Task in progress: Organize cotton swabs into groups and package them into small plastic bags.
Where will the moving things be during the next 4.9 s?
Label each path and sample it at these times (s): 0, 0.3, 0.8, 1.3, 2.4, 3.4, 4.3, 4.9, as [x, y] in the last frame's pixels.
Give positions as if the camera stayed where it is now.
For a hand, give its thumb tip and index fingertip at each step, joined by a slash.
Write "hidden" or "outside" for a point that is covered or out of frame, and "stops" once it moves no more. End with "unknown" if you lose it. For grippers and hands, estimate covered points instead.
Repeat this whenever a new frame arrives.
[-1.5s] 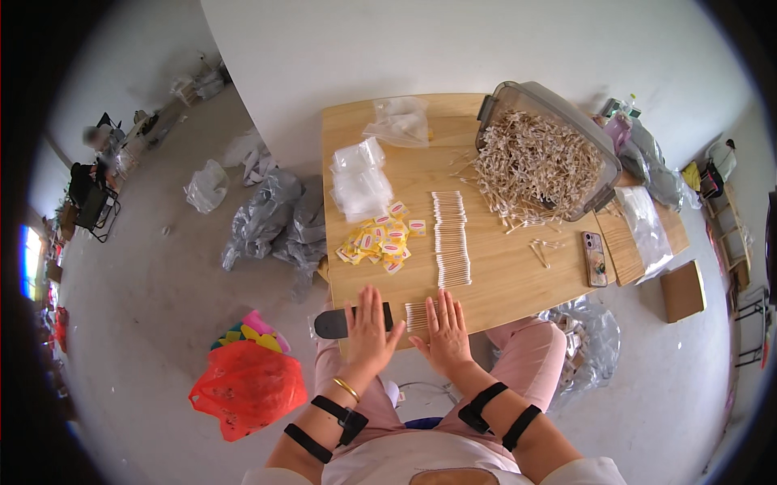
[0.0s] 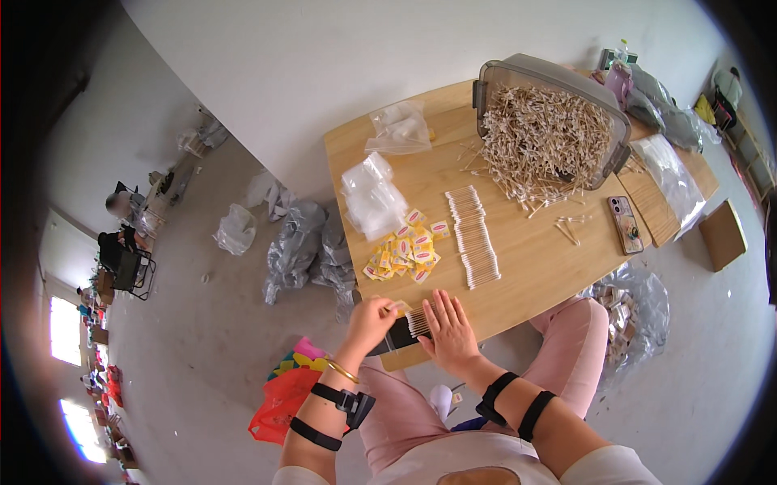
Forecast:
bunch of cotton swabs: [419, 323] [419, 325] [418, 326] [419, 327] [407, 332] [378, 338] stops
yellow and white label card: [399, 307] [405, 319] [411, 324] [414, 324] [405, 329] [368, 338] stops
small clear plastic bag: hidden hidden hidden hidden [390, 336] [369, 339] stops
left hand: [397, 309]/[393, 307] [397, 319]/[396, 317] [402, 319]/[399, 315] [408, 311]/[402, 305] [388, 333]/[381, 337] [385, 336]/[364, 328] [336, 334]/[327, 327] [394, 317]/[386, 306]
right hand: [421, 337]/[428, 301] [419, 337]/[427, 300] [419, 337]/[427, 300] [417, 339]/[420, 303] [410, 343]/[410, 310] [385, 359]/[388, 316] [494, 299]/[493, 301] [507, 292]/[509, 286]

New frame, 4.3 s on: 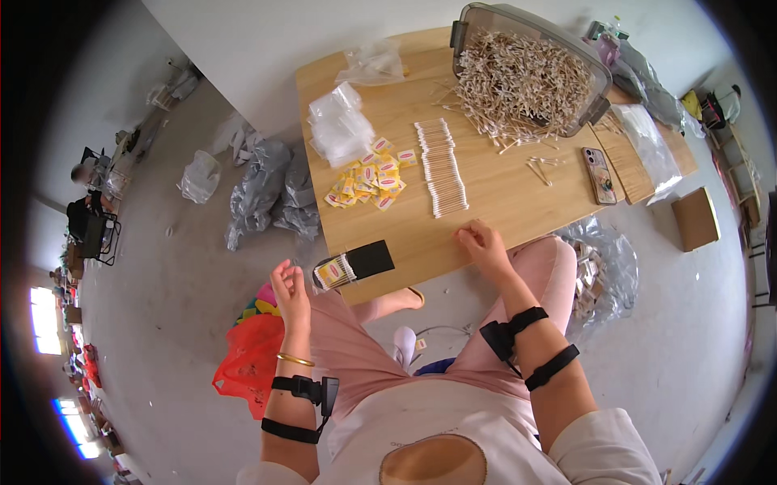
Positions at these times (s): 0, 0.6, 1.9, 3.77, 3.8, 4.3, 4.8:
left hand: [294, 269]/[285, 262] [354, 246]/[345, 234] [392, 248]/[387, 237] [390, 252]/[387, 239] [390, 252]/[386, 239] [342, 205]/[402, 213] [351, 206]/[397, 215]
right hand: [459, 233]/[458, 236] [473, 227]/[475, 223] [468, 196]/[464, 185] stops

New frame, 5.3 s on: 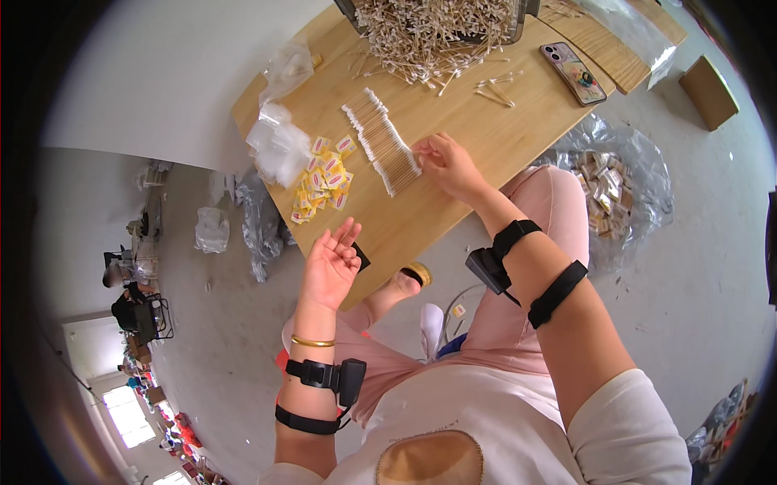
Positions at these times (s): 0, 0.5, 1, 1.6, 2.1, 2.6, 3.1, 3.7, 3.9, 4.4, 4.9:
left hand: [327, 230]/[350, 221] [336, 234]/[356, 229] [339, 235]/[356, 229] [351, 228]/[368, 220] [347, 242]/[359, 234] [355, 241]/[369, 236] [356, 243]/[369, 238] [324, 234]/[366, 222] [317, 231]/[380, 213] [336, 229]/[378, 211] [412, 221]/[402, 209]
right hand: [423, 158]/[416, 150] [423, 160]/[414, 149] [424, 159]/[414, 151] [563, 133]/[544, 126] [626, 217]/[615, 216] [620, 292]/[616, 296] [610, 295]/[605, 299] [682, 269]/[627, 247] [680, 271]/[628, 249] [684, 251]/[646, 239] [453, 183]/[448, 170]

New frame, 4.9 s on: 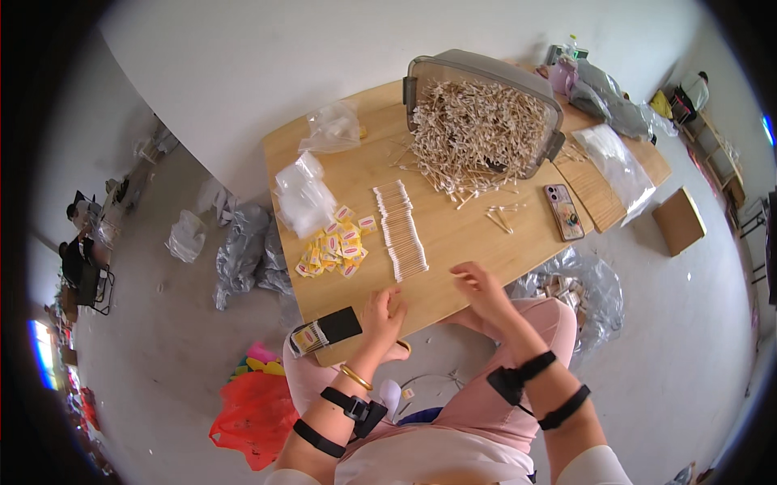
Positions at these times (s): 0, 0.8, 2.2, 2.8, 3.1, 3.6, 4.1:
bunch of cotton swabs: hidden [414, 264] [413, 283] [424, 278] [421, 278] [421, 279] [372, 315]
left hand: [407, 305]/[399, 292] [427, 290]/[407, 260] [430, 301]/[393, 267] [439, 312]/[416, 273] [434, 307]/[404, 268] [438, 299]/[401, 266] [301, 332]/[296, 329]
right hand: [453, 283]/[450, 271] [432, 266]/[418, 253] [411, 300]/[420, 259] [436, 307]/[449, 259] [431, 307]/[443, 262] [421, 297]/[427, 258] [372, 330]/[372, 293]

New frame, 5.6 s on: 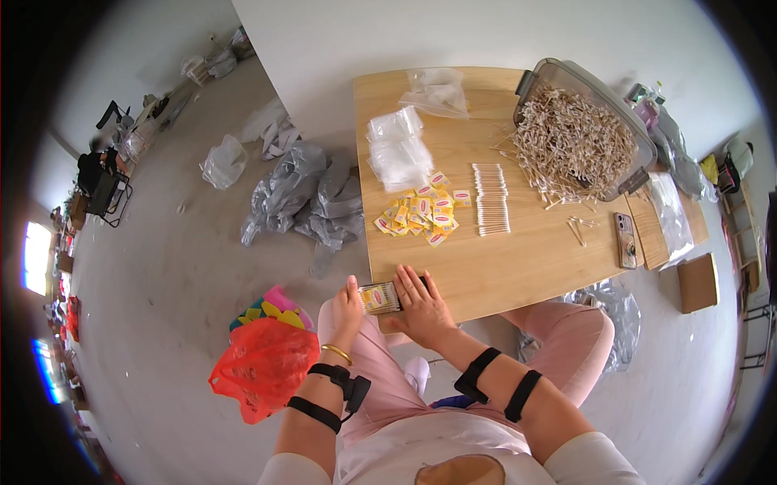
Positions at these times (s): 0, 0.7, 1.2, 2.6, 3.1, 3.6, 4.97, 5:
left hand: [352, 275]/[358, 293] [285, 306]/[289, 292] [266, 293]/[349, 250] [368, 266]/[373, 255] [475, 231]/[478, 221] [475, 219]/[476, 213] [484, 226]/[488, 206] [483, 226]/[488, 205]
right hand: [388, 321]/[400, 275] [669, 332]/[637, 288] [678, 357]/[652, 309] [578, 283]/[560, 276] [514, 252]/[510, 251] [507, 264]/[507, 261] stops

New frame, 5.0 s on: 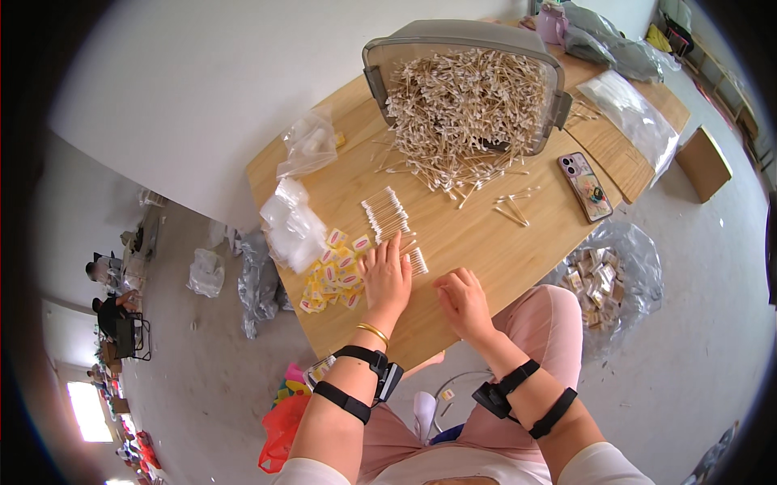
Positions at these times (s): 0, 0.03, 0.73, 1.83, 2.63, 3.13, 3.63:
bunch of cotton swabs: [413, 261] [413, 261] [409, 272] [362, 349] [346, 360] hidden hidden
small clear plastic bag: [318, 372] [318, 372] [318, 372] [328, 371] [322, 373] [298, 381] [298, 381]
left hand: [406, 259]/[400, 236] [405, 258]/[399, 235] [410, 289]/[378, 260] [313, 356]/[331, 362] [311, 356]/[328, 362] [300, 364]/[303, 359] [357, 350]/[340, 338]
right hand: [443, 292]/[439, 286] [442, 292]/[439, 286] [414, 295]/[424, 243] [372, 359]/[363, 325] [352, 386]/[348, 342] [416, 232]/[411, 212] [411, 218]/[396, 214]

